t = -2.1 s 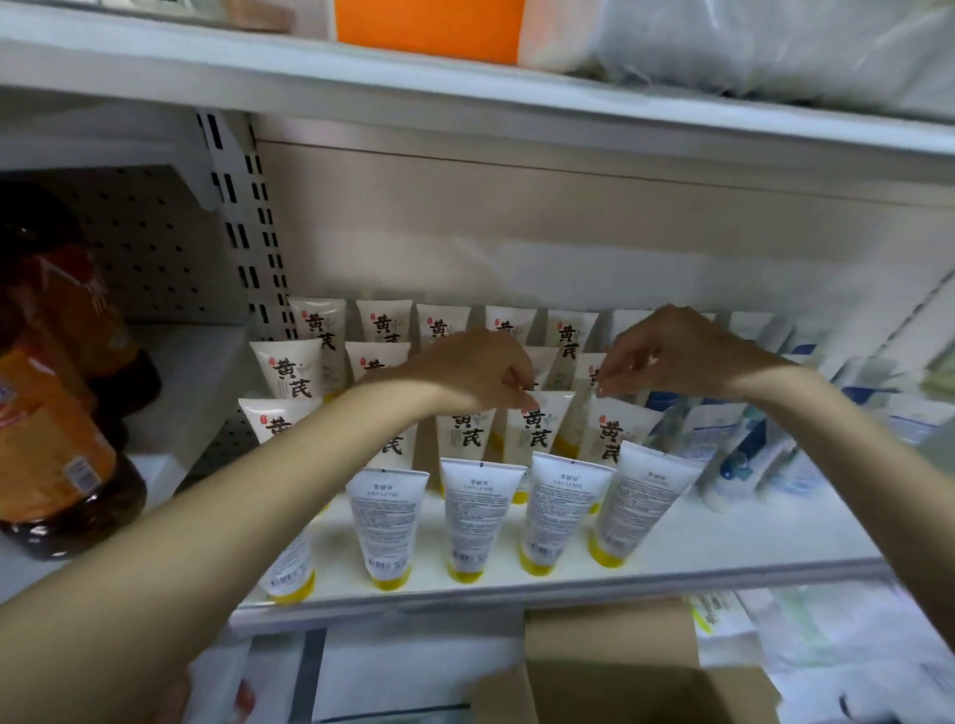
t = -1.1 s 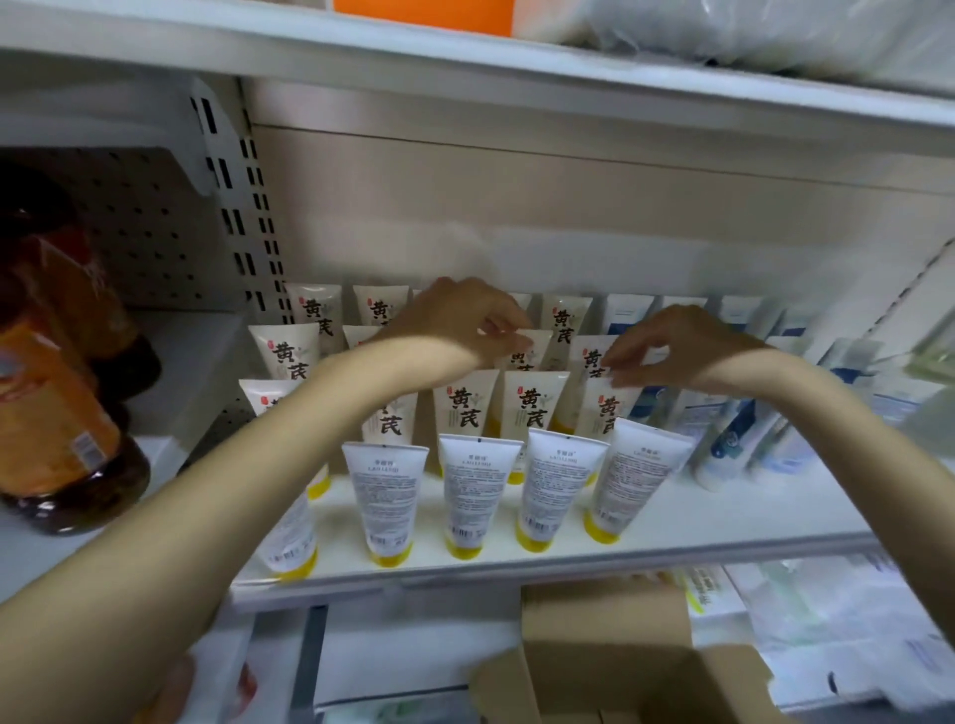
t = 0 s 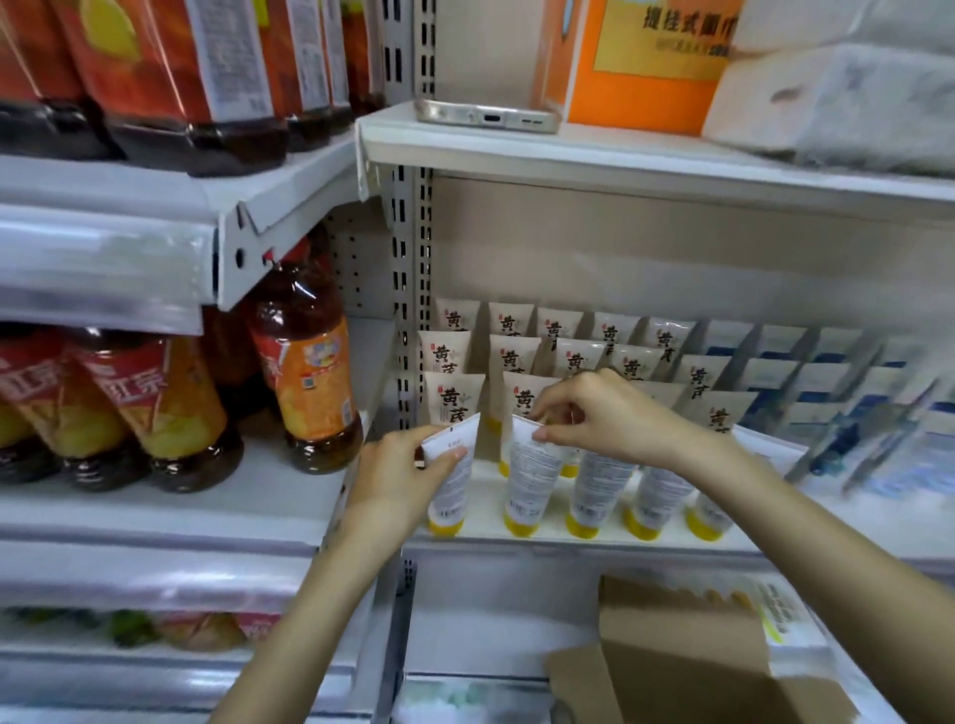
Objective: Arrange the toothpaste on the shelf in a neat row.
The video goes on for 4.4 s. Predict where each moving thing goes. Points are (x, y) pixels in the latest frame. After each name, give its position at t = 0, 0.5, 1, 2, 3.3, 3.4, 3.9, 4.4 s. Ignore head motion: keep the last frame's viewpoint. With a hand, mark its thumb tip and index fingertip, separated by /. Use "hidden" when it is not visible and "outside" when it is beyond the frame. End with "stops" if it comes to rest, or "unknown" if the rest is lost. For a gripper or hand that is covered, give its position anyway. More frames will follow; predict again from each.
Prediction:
white tube with yellow cap: (449, 478) (451, 473) (459, 465) (430, 470) (452, 478) stops
white tube with yellow cap: (531, 476) (527, 472) (524, 470) (511, 471) (528, 466) (528, 466) (541, 475) (535, 475)
left hand: (459, 446)/(455, 426) (459, 437)/(456, 409) (463, 413)/(476, 395) (463, 436)/(449, 411) (541, 402)/(524, 370) (571, 402)/(556, 374) (567, 435)/(551, 412) (573, 432)/(552, 398)
right hand: (530, 436)/(522, 416) (516, 446)/(506, 437) (538, 461)/(502, 433) (514, 438)/(512, 427) (628, 433)/(610, 409) (625, 444)/(608, 423) (602, 451)/(585, 434) (632, 478)/(582, 432)

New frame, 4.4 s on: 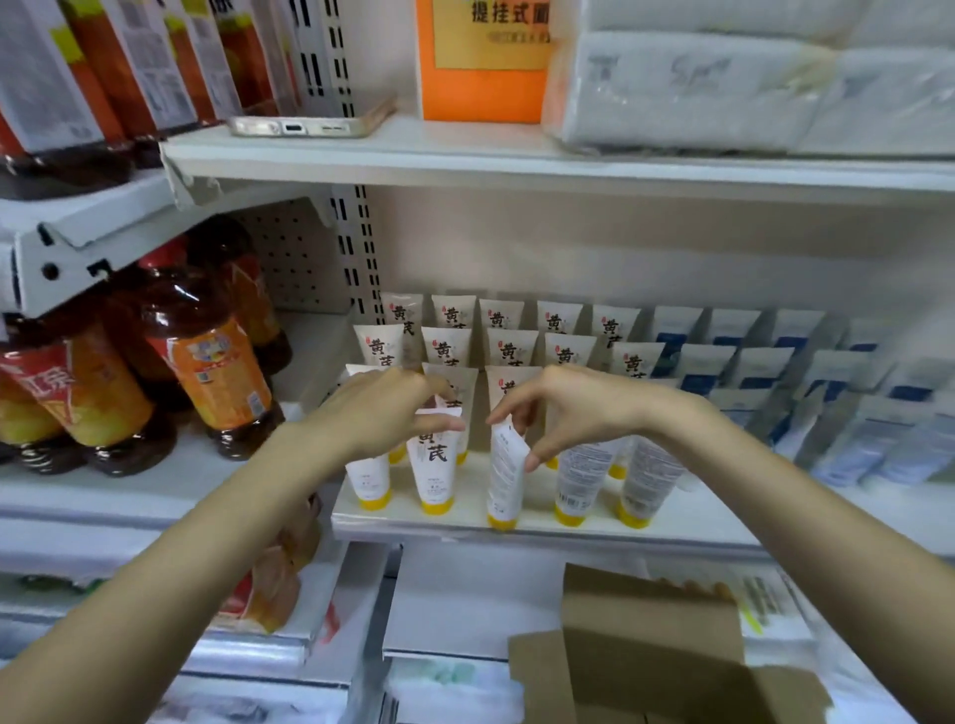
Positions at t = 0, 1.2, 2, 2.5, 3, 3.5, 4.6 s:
white tube with yellow cap: (582, 479) (582, 479) (579, 469) (574, 475) (560, 481) (570, 472) (572, 471)
left hand: (469, 420)/(463, 388) (492, 444)/(482, 420) (521, 434)/(520, 422) (519, 436)/(520, 424) (523, 434)/(526, 425) (530, 443)/(537, 427) (601, 451)/(591, 441)
right hand: (520, 465)/(480, 420) (496, 430)/(503, 424) (572, 423)/(555, 394) (581, 448)/(561, 416) (559, 440)/(565, 429) (572, 430)/(577, 427) (653, 435)/(635, 404)

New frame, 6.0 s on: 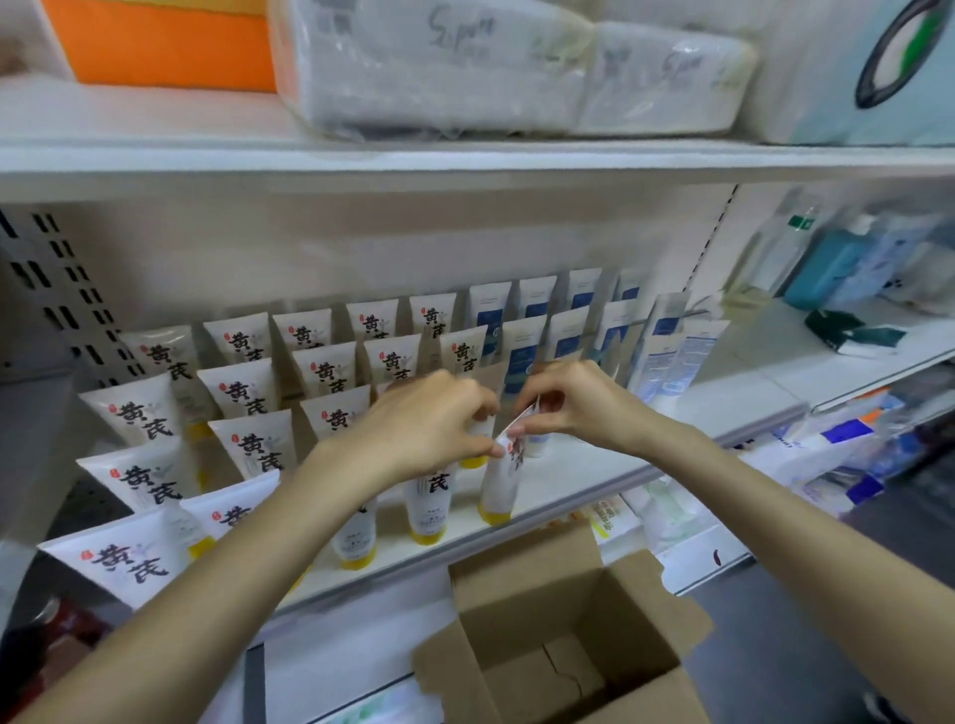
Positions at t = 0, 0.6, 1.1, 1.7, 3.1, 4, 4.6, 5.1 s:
white tube with yellow cap: (503, 469) (491, 467) (473, 483) stops
white tube with blue label: hidden (569, 399) (569, 399) (578, 404) (563, 407) (543, 407) (537, 405) (536, 405)
left hand: (513, 449)/(504, 407) (515, 435)/(511, 402) (560, 378)/(539, 368) (573, 382)/(554, 355) (579, 380)/(586, 363) (564, 379)/(550, 355) (563, 365)/(553, 355) (566, 367)/(554, 354)
right hand: (505, 435)/(511, 421) (591, 326)/(584, 318) (575, 364)/(578, 364) (595, 382)/(576, 367) (575, 357)/(567, 353) (610, 353)/(616, 350) (612, 351)/(605, 352) (632, 366)/(605, 352)

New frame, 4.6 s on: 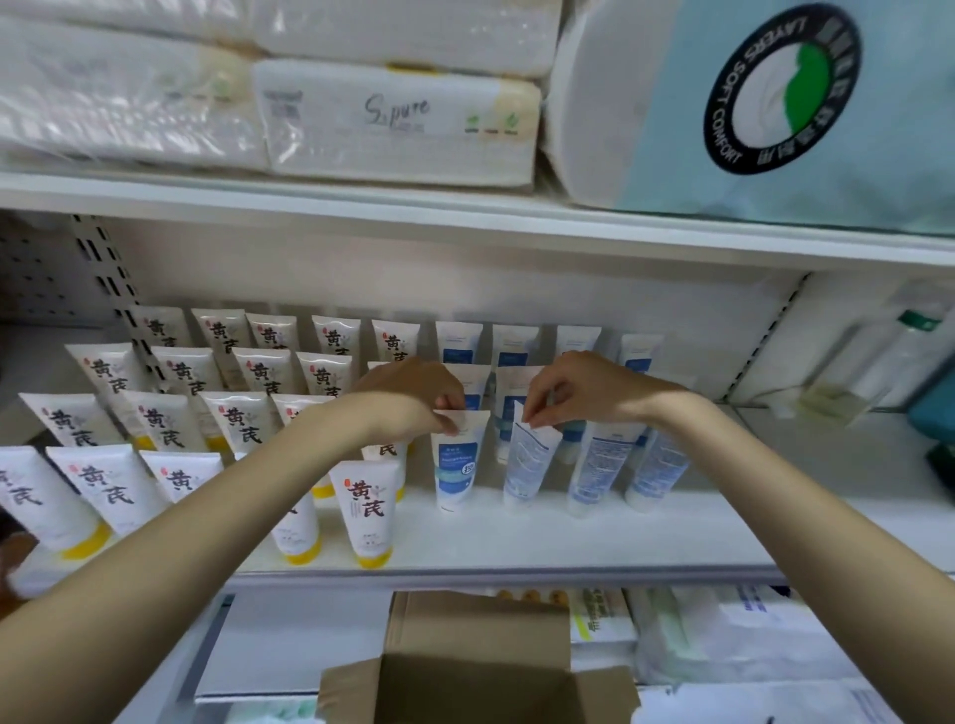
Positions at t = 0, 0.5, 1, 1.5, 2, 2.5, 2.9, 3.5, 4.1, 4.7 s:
white tube with blue label: (528, 457) (525, 464) (524, 467) (525, 460) (527, 460) (526, 463) (521, 462) (521, 461) (520, 476) (520, 476)
left hand: (464, 422)/(466, 409) (465, 425)/(467, 408) (466, 424)/(466, 410) (485, 407)/(490, 372) (544, 414)/(540, 372) (544, 440)/(530, 406) (539, 444)/(530, 407) (538, 445)/(527, 401) (600, 445)/(587, 408) (618, 444)/(600, 407)
right hand: (527, 421)/(521, 421) (540, 444)/(522, 420) (511, 435)/(524, 410) (514, 419)/(533, 416) (620, 382)/(617, 376) (595, 424)/(578, 409) (619, 449)/(598, 427) (611, 455)/(614, 427) (610, 436)/(623, 430) (679, 422)/(675, 409)

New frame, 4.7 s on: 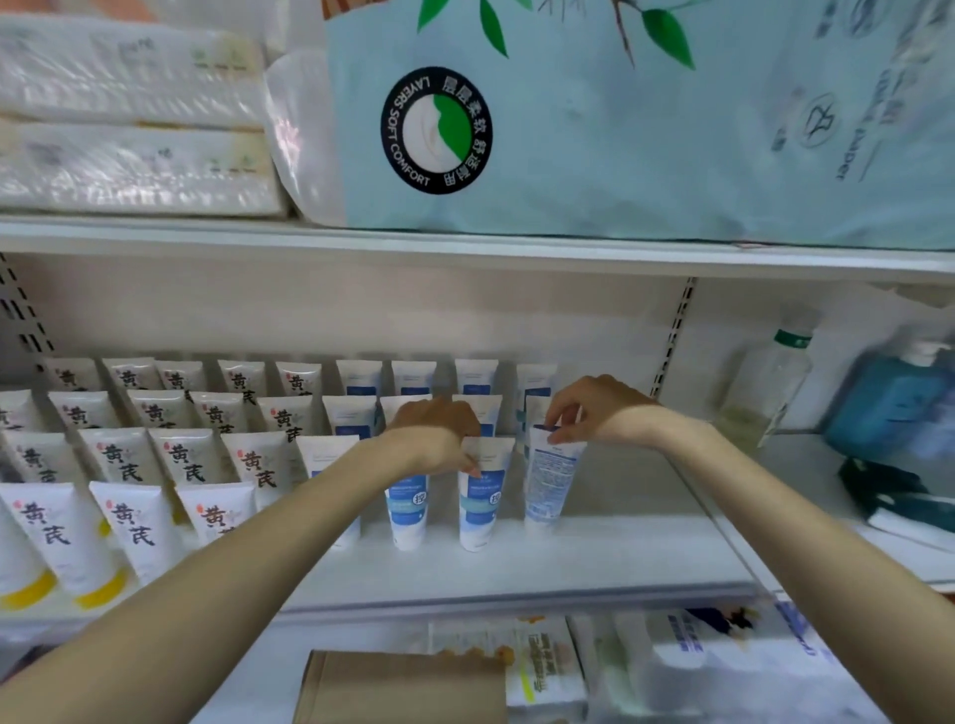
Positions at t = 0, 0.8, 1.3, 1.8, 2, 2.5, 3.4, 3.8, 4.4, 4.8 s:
left hand: (486, 463)/(477, 430) (482, 462)/(478, 431) (482, 452)/(479, 429) (488, 426)/(482, 398) (457, 423)/(451, 395) (94, 497)/(121, 371) outside outside (60, 351)/(58, 338) (78, 370)/(77, 361)
right hand: (545, 439)/(546, 428) (552, 463)/(541, 438) (548, 448)/(562, 444) (548, 438)/(561, 429) (531, 435)/(538, 408) (206, 488)/(249, 423) outside (5, 368)/(61, 356) (114, 356)/(134, 349) (118, 370)/(132, 365)

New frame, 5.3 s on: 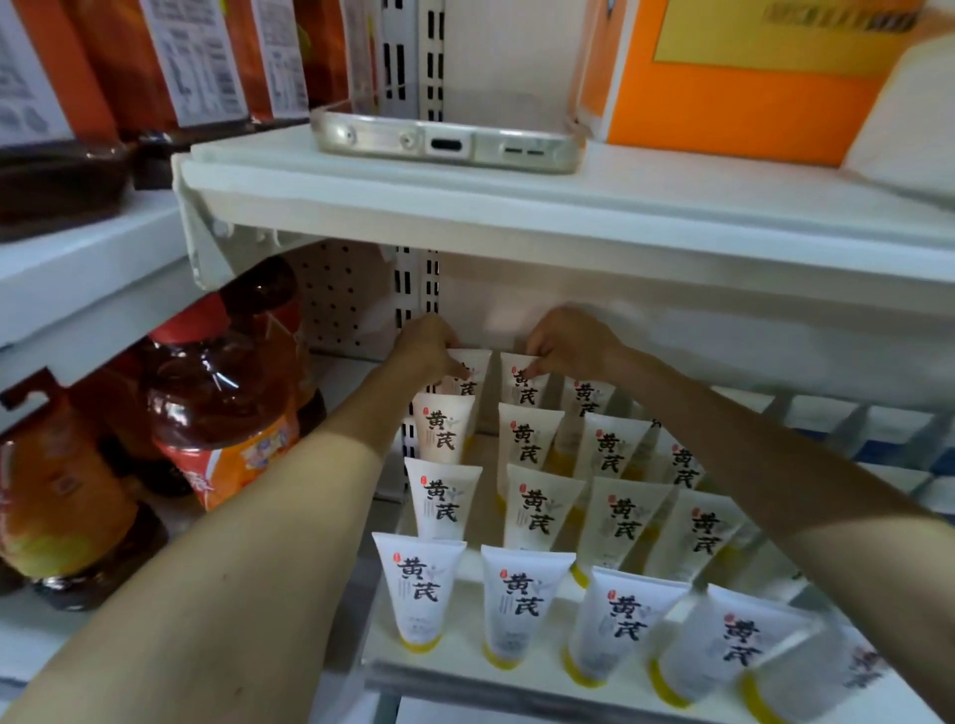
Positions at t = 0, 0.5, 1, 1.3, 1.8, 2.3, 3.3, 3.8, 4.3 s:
left hand: (470, 377)/(459, 359) (471, 372)/(459, 357) (473, 364)/(468, 347) (512, 356)/(507, 333) (519, 374)/(517, 356) (520, 370)/(516, 354) (521, 368)/(517, 353) (539, 342)/(536, 326) (528, 354)/(527, 344)
right hand: (520, 378)/(530, 375) (518, 370)/(531, 368) (538, 363)/(542, 353) (593, 394)/(590, 375) (588, 382)/(587, 370) (595, 378)/(601, 366) (651, 393)/(651, 383) (634, 357)/(633, 342) (594, 374)/(592, 357)

